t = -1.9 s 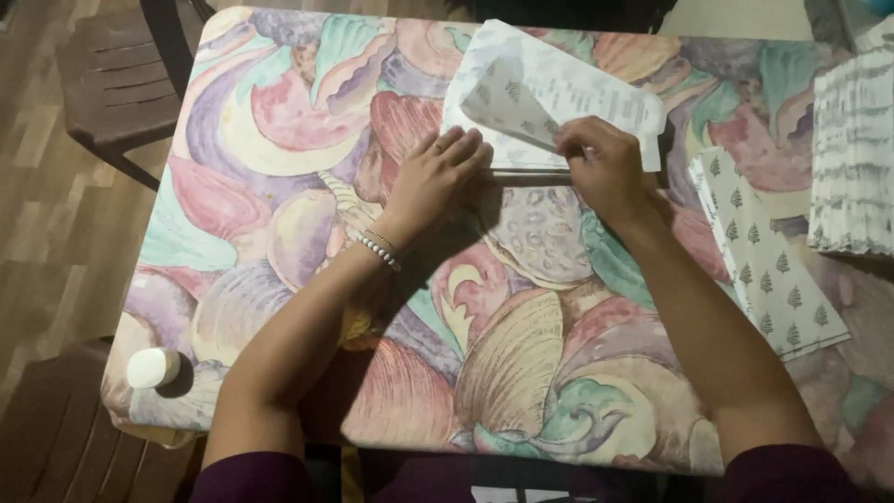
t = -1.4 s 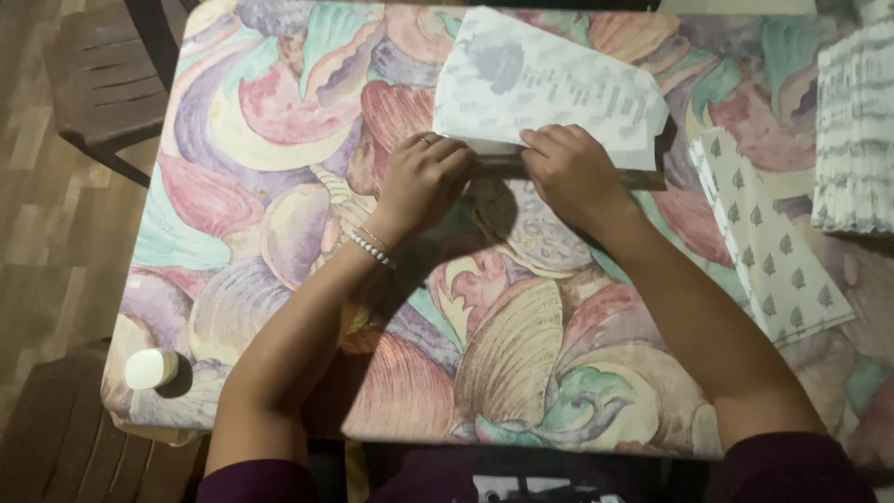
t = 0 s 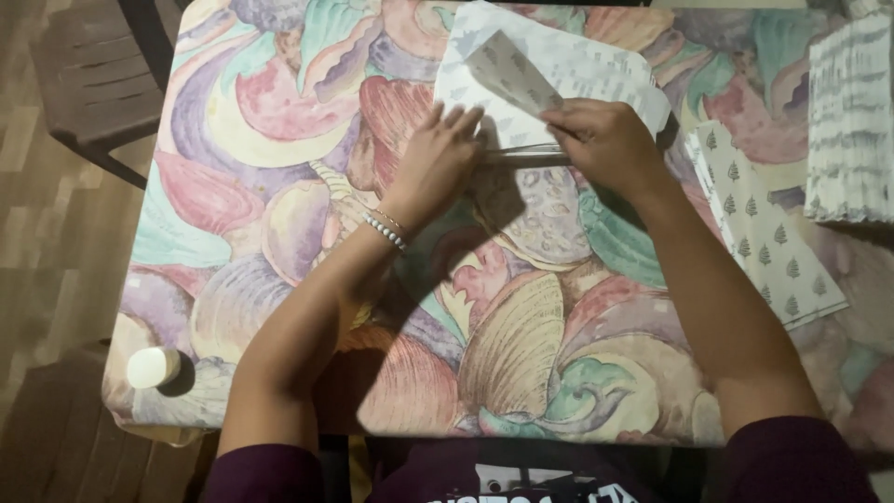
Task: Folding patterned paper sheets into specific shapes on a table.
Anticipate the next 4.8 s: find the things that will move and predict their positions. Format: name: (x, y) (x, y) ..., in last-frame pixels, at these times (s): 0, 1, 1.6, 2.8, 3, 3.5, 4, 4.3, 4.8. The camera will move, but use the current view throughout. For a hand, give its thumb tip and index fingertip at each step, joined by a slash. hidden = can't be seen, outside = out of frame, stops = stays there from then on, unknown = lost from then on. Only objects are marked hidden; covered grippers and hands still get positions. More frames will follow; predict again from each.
white leaf-patterned paper sheet: (545, 81) (542, 80) (549, 84) (541, 193) (536, 213) (523, 222) (547, 175) (542, 177) (540, 204)
left hand: (475, 156)/(473, 161) (473, 128)/(477, 139) (496, 110)/(473, 96) (410, 207)/(419, 198) (419, 202)/(427, 193) (446, 204)/(439, 171) (455, 187)/(451, 187) (434, 190)/(441, 180) (435, 195)/(435, 184)
right hand: (565, 133)/(543, 116) (565, 102)/(603, 25) (547, 139)/(531, 109) (606, 221)/(634, 191) (583, 234)/(621, 206) (601, 226)/(628, 203) (607, 221)/(645, 173) (603, 218)/(652, 165) (616, 213)/(641, 177)

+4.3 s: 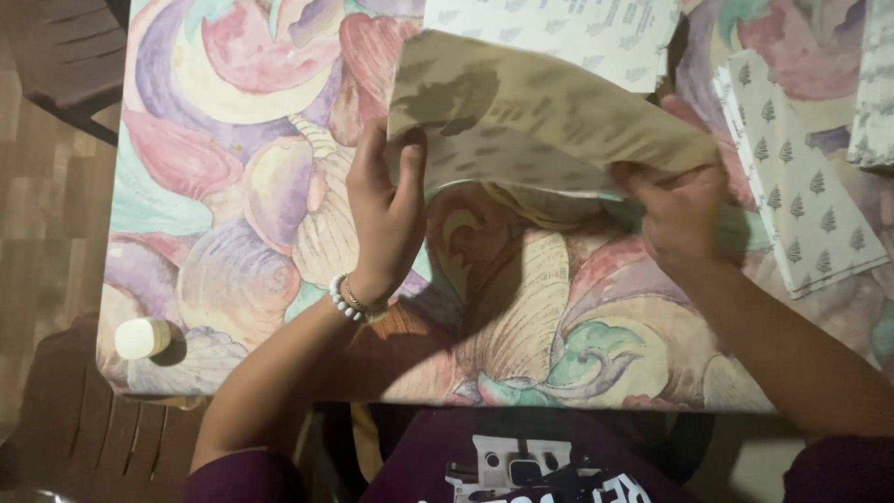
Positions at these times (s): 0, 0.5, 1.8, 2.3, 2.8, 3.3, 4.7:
white leaf-patterned paper sheet: (538, 120) (538, 153) (544, 159) (542, 139) (543, 132) (535, 135) (531, 137)
left hand: (414, 140)/(421, 128) (413, 146)/(415, 133) (422, 156)/(424, 140) (433, 151)/(423, 126) (421, 161)/(427, 145) (415, 160)/(422, 142) (420, 169)/(423, 150)
right hand: (611, 168)/(668, 105) (626, 163)/(656, 120) (619, 182)/(647, 155) (620, 177)/(653, 138) (617, 183)/(644, 139) (610, 177)/(636, 151) (628, 129)/(663, 80)

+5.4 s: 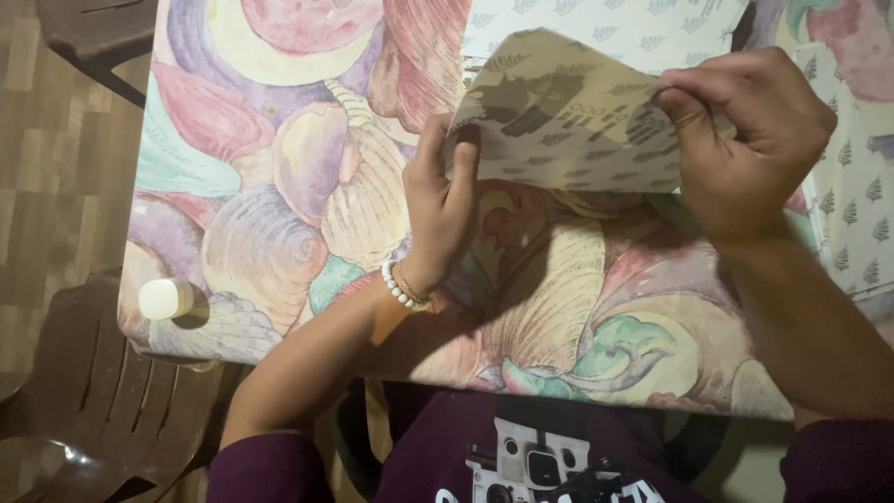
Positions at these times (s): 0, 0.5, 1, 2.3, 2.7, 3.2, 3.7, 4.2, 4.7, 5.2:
white leaf-patterned paper sheet: (580, 119) (576, 122) (602, 251) (564, 264) (563, 265) (564, 263) (562, 262) (560, 263) (562, 268) (564, 271)
left hand: (468, 138)/(477, 124) (468, 138)/(478, 124) (489, 244)/(498, 217) (469, 228)/(471, 258) (467, 227)/(465, 259) (486, 178)/(493, 151) (487, 177)/(497, 176) (486, 171)/(492, 182) (479, 188)/(481, 188) (474, 215)/(482, 206)
right hand: (651, 83)/(666, 81) (652, 79)/(669, 81) (647, 137)/(642, 136) (595, 209)/(593, 201) (590, 207)/(589, 199) (564, 193)/(560, 190) (559, 190)/(557, 188) (560, 190)/(560, 186) (586, 200)/(570, 187) (613, 218)/(545, 190)

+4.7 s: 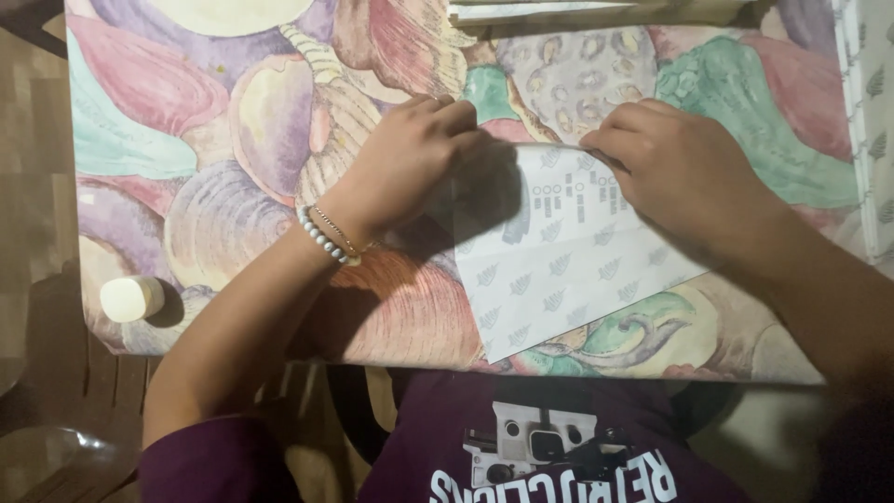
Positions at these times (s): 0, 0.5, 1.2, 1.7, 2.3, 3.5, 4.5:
white leaf-patterned paper sheet: (573, 238) (575, 240) (571, 238) (576, 241) (588, 237) stops
left hand: (474, 149)/(477, 148) (470, 181)/(478, 170) (445, 204)/(450, 183) (533, 191)/(556, 144) (558, 190)/(558, 138) (607, 215)/(608, 147) (557, 200)/(613, 149)
right hand: (599, 156)/(580, 142) (632, 176)/(551, 147) (618, 166)/(531, 143) (613, 182)/(584, 180) (713, 183)/(650, 154) (729, 189)/(675, 158) (758, 191)/(672, 156)

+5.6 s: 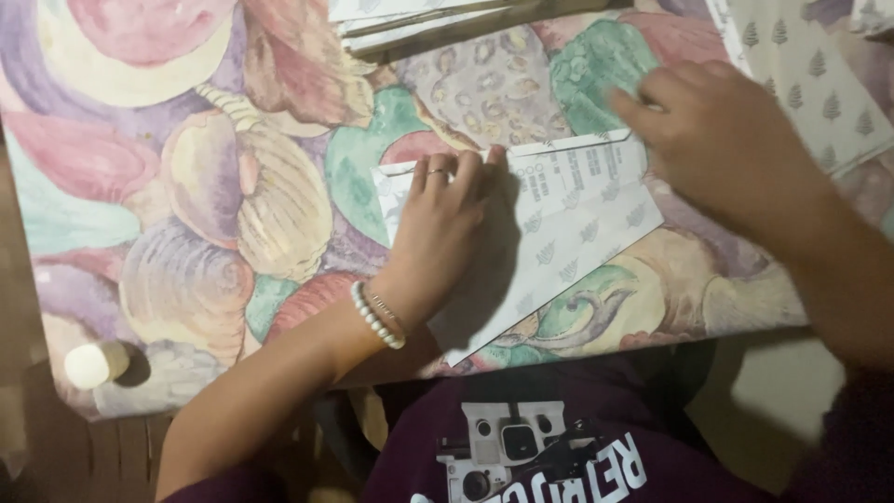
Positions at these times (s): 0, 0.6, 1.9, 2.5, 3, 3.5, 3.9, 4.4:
white leaf-patterned paper sheet: (520, 226) (517, 228) (550, 56) (568, 154) (553, 155) (580, 168) (566, 183) (560, 187)
left hand: (486, 191)/(494, 148) (454, 196)/(494, 149) (457, 134)/(467, 89) (413, 164)/(416, 131) (403, 186)/(409, 154) (439, 236)/(435, 224) (437, 243)/(446, 230) (427, 253)/(443, 228)
right hand: (632, 133)/(627, 138) (668, 152)/(613, 138) (574, 116)/(602, 81) (567, 123)/(482, 91) (508, 245)/(518, 250) (493, 288)/(490, 235) (509, 278)/(504, 263) (509, 240)/(493, 225)

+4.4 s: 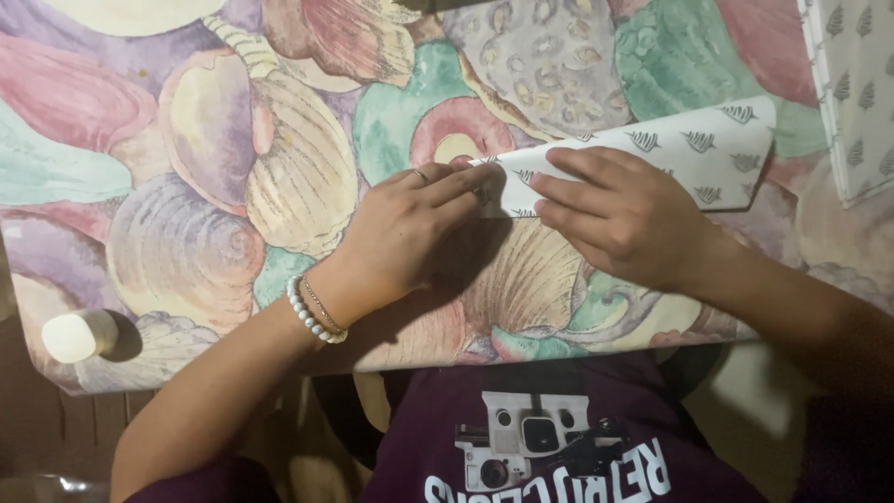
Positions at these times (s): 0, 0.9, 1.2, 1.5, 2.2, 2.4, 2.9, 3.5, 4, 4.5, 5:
white leaf-patterned paper sheet: (622, 170) (615, 168) (617, 166) (614, 166) (616, 167) (616, 169) (614, 163) stops
left hand: (462, 231)/(485, 205) (517, 278)/(501, 215) (501, 241)/(506, 222) (501, 244)/(529, 214) (486, 219)/(495, 226) (486, 222)/(495, 227) (544, 254)/(529, 230) (490, 248)/(553, 206) (517, 241)/(533, 202) (555, 234)/(532, 207) (533, 234)/(569, 180)
right hand: (552, 224)/(538, 206) (664, 223)/(623, 210) (666, 219)/(633, 208) (657, 228)/(630, 215) (610, 157)/(607, 148) (707, 110)/(709, 126) (623, 226)/(609, 213) (676, 223)/(643, 210) (693, 216)/(677, 206) (564, 194)/(552, 122) (734, 98)/(752, 153)

